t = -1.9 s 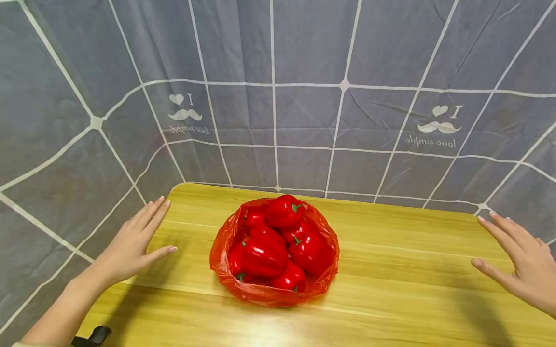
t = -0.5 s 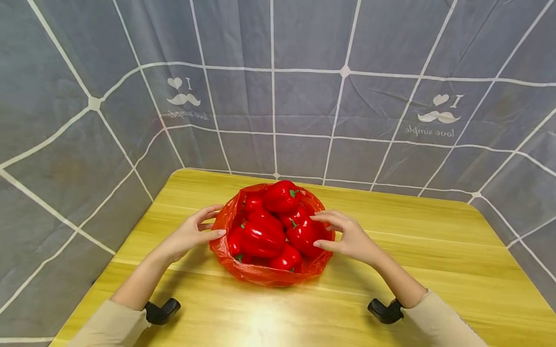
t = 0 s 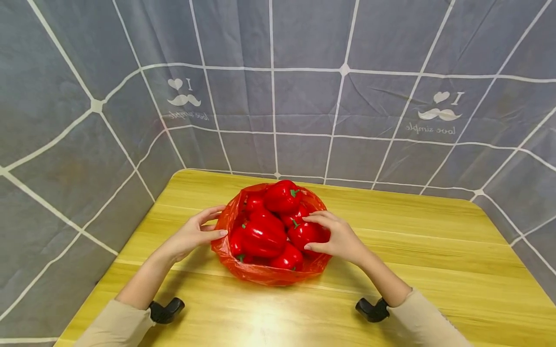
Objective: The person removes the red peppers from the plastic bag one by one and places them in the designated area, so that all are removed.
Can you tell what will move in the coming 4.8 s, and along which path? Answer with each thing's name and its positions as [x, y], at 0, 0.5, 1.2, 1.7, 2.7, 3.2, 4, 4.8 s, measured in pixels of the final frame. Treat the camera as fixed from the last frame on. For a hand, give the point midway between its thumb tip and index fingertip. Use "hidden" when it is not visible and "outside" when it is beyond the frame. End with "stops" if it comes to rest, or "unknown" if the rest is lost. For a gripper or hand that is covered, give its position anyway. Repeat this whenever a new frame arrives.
red bell pepper: [308, 236] [306, 236] [304, 226] [320, 214] [362, 203] [356, 206] [349, 198] [349, 198]
right hand: [301, 234] [299, 233] [304, 221] [319, 207] [363, 191] [357, 195] [349, 188] [351, 187]

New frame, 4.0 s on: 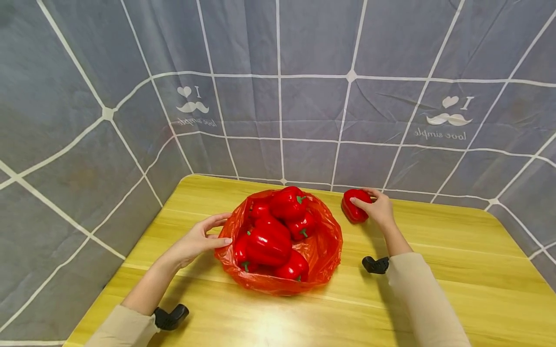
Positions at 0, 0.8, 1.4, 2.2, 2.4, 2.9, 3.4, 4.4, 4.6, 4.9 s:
right hand: [356, 194] [358, 193] [346, 180] [290, 193] [286, 195] [282, 196] [280, 198] [284, 199] [288, 198] [297, 196]

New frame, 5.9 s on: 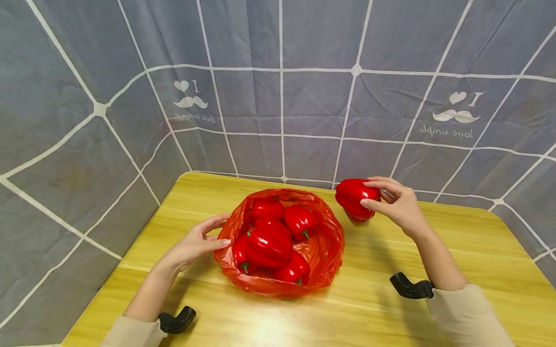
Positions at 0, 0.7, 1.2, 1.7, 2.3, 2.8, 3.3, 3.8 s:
red bell pepper: [358, 198] [390, 210] [393, 225] [397, 225] [394, 218] [390, 210] [387, 205] [387, 205]
right hand: [362, 193] [392, 205] [396, 219] [399, 220] [395, 212] [389, 205] [385, 199] [385, 200]

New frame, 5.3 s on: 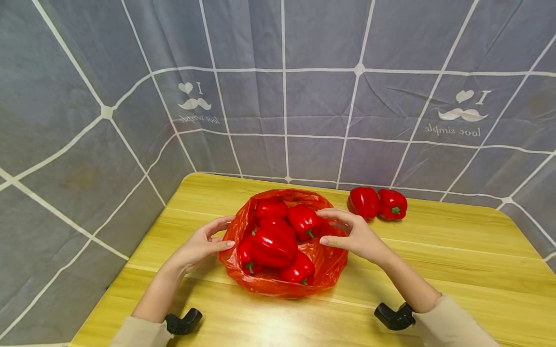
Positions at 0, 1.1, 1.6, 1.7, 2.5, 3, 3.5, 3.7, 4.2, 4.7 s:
red bell pepper: [275, 245] [275, 245] [274, 246] [274, 246] [274, 246] [275, 244] [283, 239] [289, 235] [308, 223] [335, 203]
right hand: [317, 227] [276, 243] [273, 244] [273, 245] [272, 244] [273, 242] [282, 236] [287, 232] [307, 218] [339, 198]

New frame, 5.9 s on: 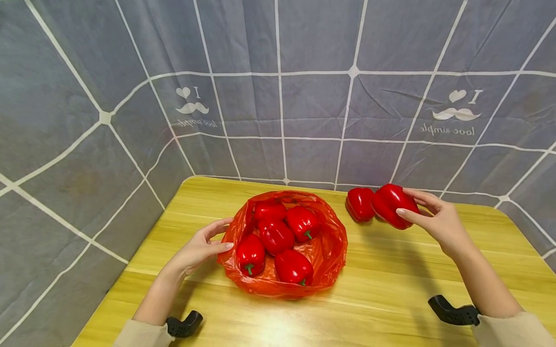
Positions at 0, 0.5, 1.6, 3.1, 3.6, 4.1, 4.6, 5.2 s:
red bell pepper: [394, 206] [415, 219] [431, 236] [419, 211] stops
right hand: [399, 200] [419, 214] [432, 230] [420, 205] [419, 202] [427, 202] [400, 203] [352, 224]

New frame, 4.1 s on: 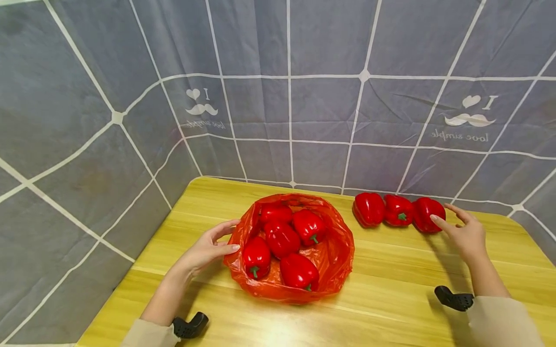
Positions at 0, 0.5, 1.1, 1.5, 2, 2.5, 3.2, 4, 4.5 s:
right hand: [437, 209] [410, 209] [360, 229] [331, 242] [304, 256] [295, 264] [290, 270] stops

